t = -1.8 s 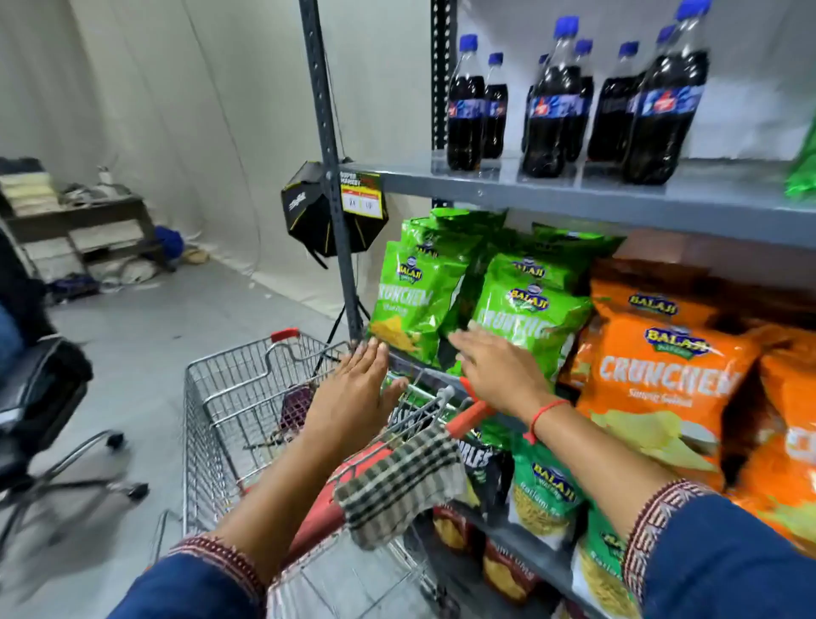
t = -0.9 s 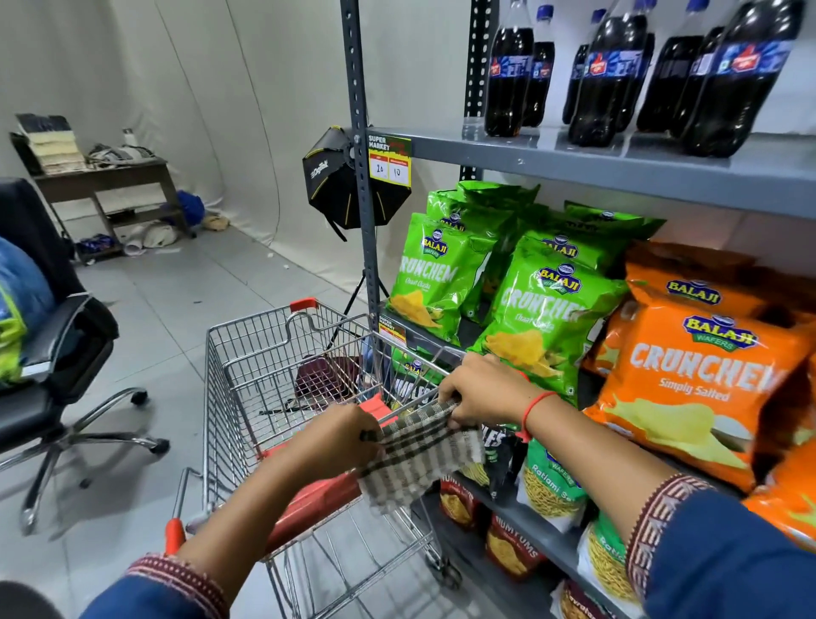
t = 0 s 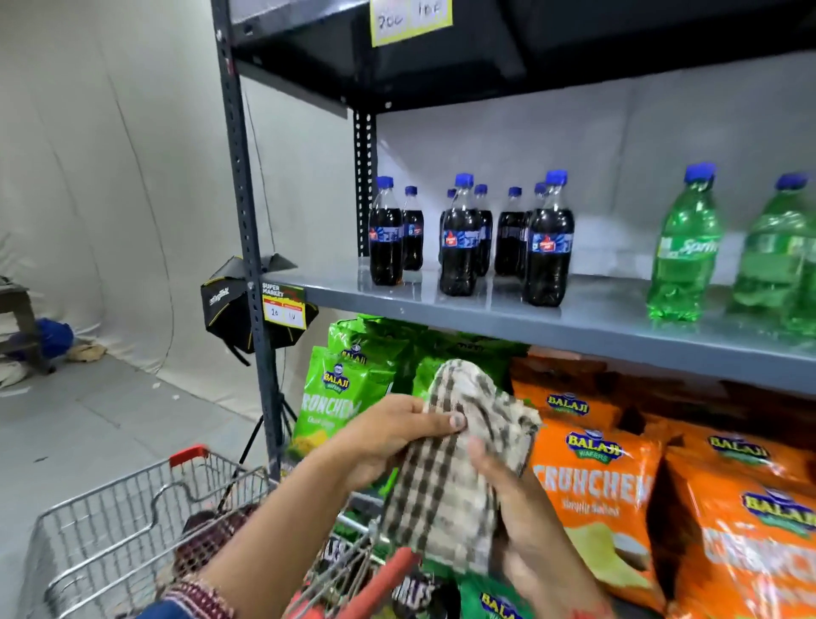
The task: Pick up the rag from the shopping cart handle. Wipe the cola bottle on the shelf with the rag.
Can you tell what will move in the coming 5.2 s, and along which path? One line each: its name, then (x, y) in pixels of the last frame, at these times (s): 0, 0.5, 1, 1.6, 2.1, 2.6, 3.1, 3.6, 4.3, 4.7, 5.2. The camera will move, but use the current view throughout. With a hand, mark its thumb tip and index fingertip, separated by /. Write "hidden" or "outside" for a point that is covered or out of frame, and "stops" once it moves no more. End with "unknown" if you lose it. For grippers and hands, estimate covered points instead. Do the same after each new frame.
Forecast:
checkered cloth rag: (459, 466) (463, 352) (467, 260) (456, 238) (460, 259) (454, 265) (443, 258) (441, 261) (447, 244) (440, 259) (440, 265)
left hand: (466, 427)/(464, 442) (439, 163)/(440, 177) (481, 171)/(485, 186) (479, 170)/(485, 179) (480, 171)/(486, 188) stops

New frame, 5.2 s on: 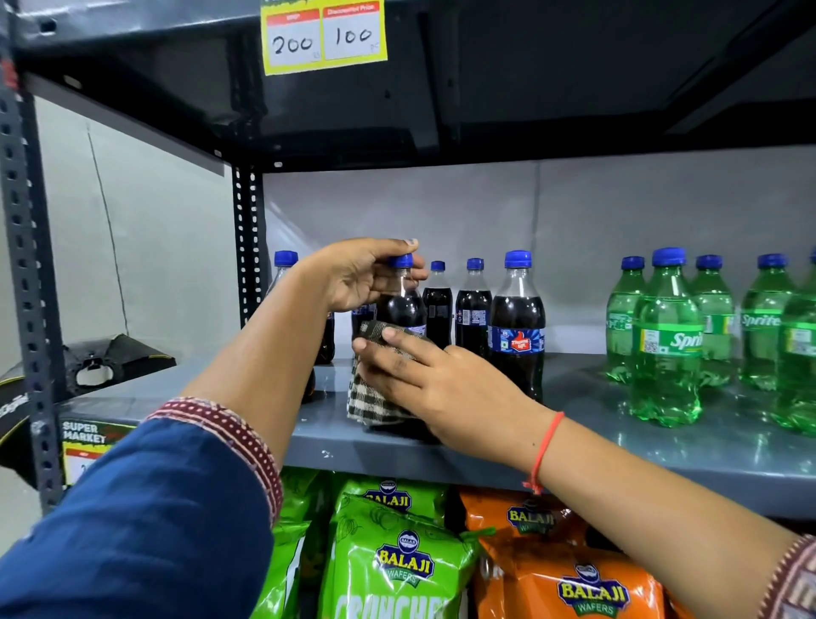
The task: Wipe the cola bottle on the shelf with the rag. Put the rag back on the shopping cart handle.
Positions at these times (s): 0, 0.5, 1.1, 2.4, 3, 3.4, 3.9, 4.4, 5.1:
checkered cloth rag: (386, 385) (503, 358) (501, 364) (514, 352) (518, 346) (518, 373) (614, 417) (721, 518) (729, 616)
left hand: (422, 249)/(426, 268) (527, 187)/(521, 201) (538, 244)/(548, 262) (537, 244)/(548, 262) (538, 245)/(549, 263) (538, 245)/(549, 263) (573, 232)/(548, 264) (622, 455)/(617, 435) (634, 597)/(627, 568)
right hand: (419, 386)/(369, 361) (544, 393)/(488, 327) (499, 368)/(482, 320) (517, 369)/(492, 314) (521, 356)/(506, 297) (564, 409)/(502, 348) (619, 440)/(570, 380) (705, 528)/(621, 451) outside/(796, 553)

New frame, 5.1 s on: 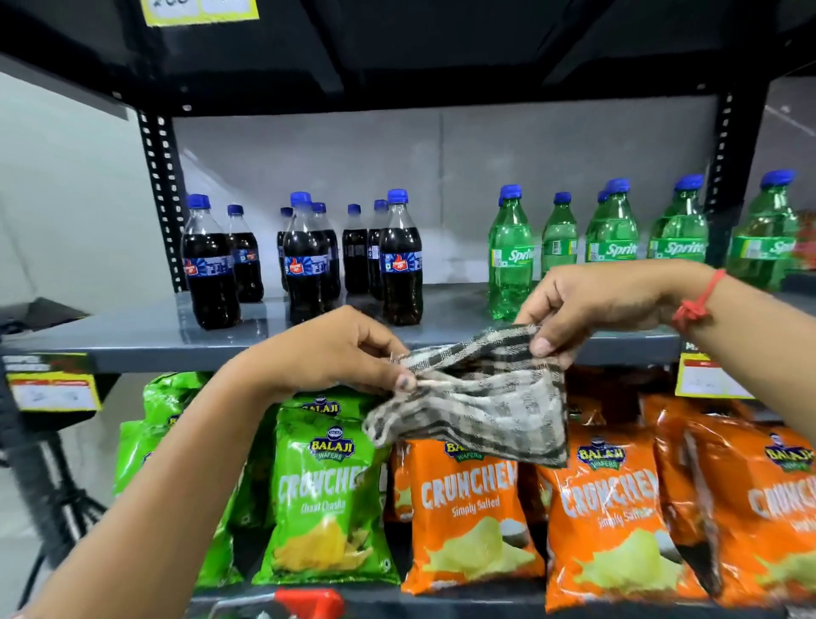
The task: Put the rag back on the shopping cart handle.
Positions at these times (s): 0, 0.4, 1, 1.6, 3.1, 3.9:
checkered cloth rag: (478, 398) (510, 482) outside outside outside outside
left hand: (423, 392)/(429, 383) (445, 451)/(431, 461) outside outside outside outside
right hand: (535, 363)/(521, 363) (507, 392)/(503, 399) (370, 544)/(363, 551) outside outside outside

